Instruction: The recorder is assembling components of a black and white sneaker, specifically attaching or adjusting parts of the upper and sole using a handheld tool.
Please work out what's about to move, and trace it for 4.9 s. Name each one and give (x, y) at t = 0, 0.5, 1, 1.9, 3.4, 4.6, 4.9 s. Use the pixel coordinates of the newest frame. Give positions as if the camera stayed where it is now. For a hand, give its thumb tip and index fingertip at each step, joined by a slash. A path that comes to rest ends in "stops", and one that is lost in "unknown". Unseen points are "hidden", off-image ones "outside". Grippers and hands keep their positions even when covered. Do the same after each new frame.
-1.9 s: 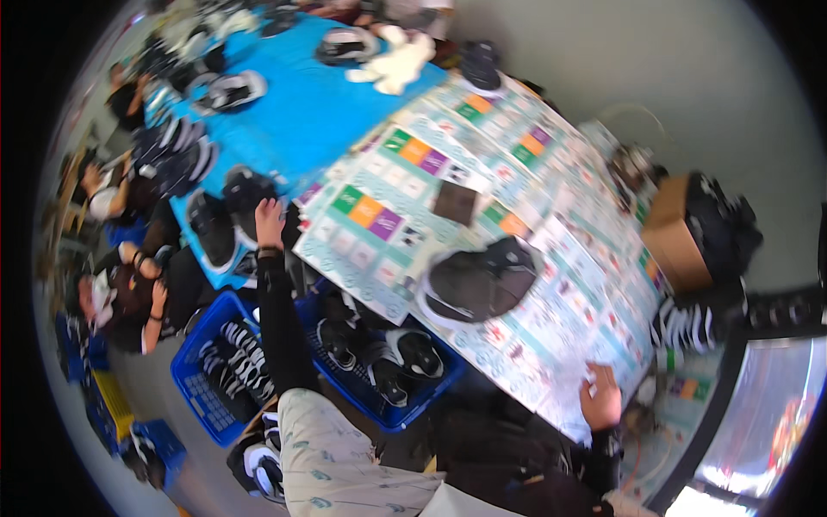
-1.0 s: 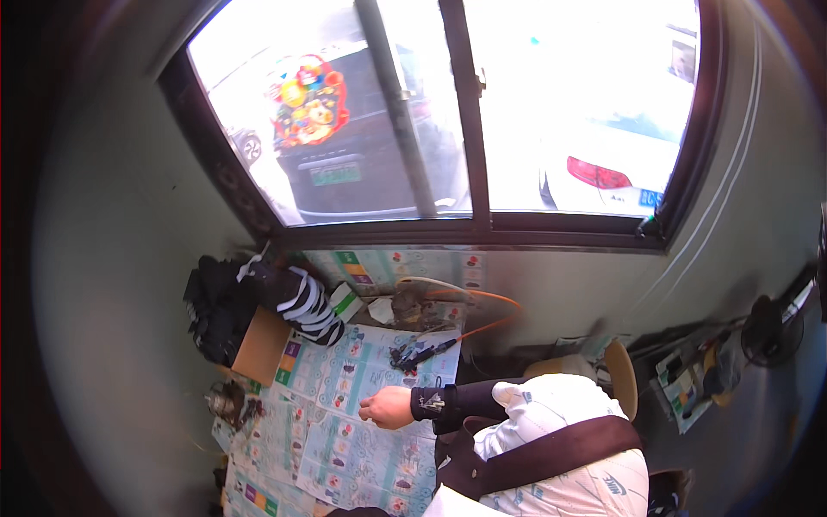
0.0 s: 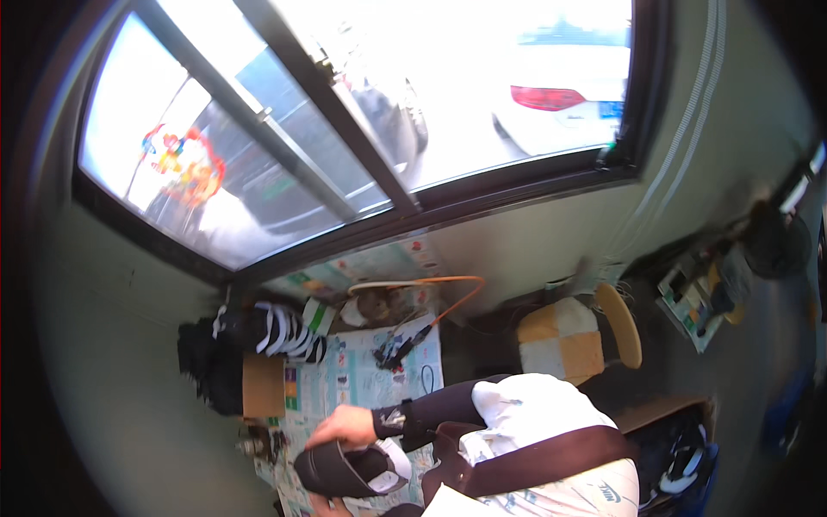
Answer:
black and white sneaker upper: (349, 469) (344, 444) (350, 424) (381, 397) (380, 435) hidden hidden
left hand: (337, 487)/(326, 484) (347, 455)/(317, 451) (347, 440)/(328, 430) (359, 399)/(340, 395) (341, 453)/(328, 445) (340, 296)/(322, 290) (331, 287)/(318, 283)
right hand: (337, 442)/(310, 439) (350, 421)/(319, 409) (361, 405)/(334, 397) (389, 386)/(365, 369) (514, 171)/(542, 149) (320, 258)/(333, 269) (312, 263)/(320, 271)

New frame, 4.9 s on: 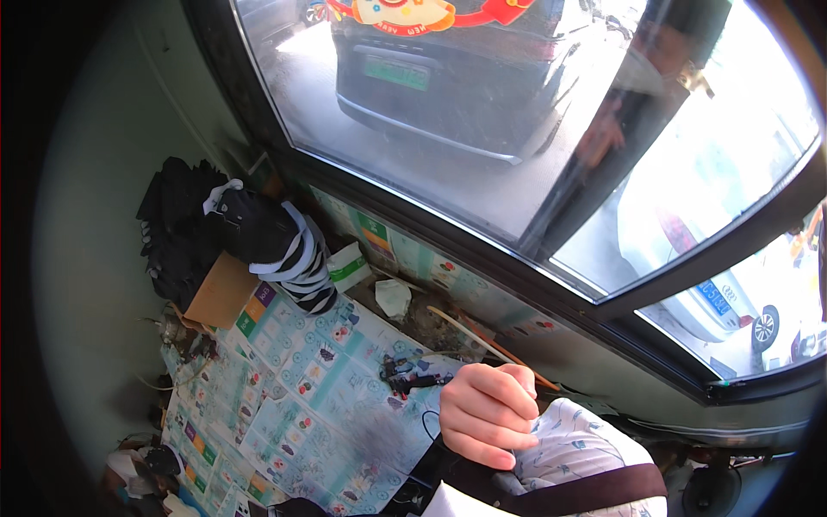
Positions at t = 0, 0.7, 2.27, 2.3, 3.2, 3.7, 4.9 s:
black and white sneaker upper: hidden hidden outside outside (363, 513) outside outside
left hand: (524, 434)/(519, 430) (436, 400)/(429, 389) outside outside unknown
right hand: (531, 391)/(533, 411) (455, 352)/(459, 370) outside outside (340, 496)/(325, 497) (341, 496)/(327, 499) (369, 486)/(295, 487)

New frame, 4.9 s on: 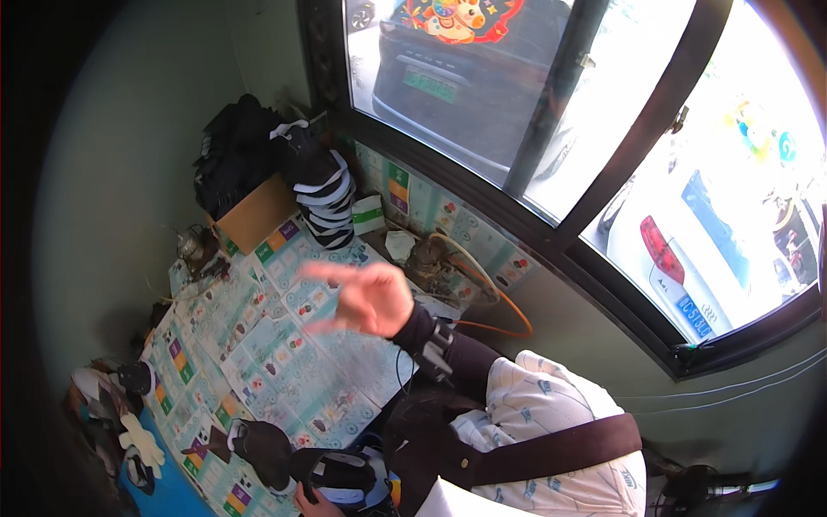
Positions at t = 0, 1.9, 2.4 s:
black and white sneaker upper: (339, 476) (352, 433) (336, 444)
left hand: (310, 486)/(295, 480) (318, 450)/(315, 449) (309, 435)/(311, 433)
right hand: (367, 271)/(310, 261) (331, 405)/(330, 403) (327, 437)/(301, 429)

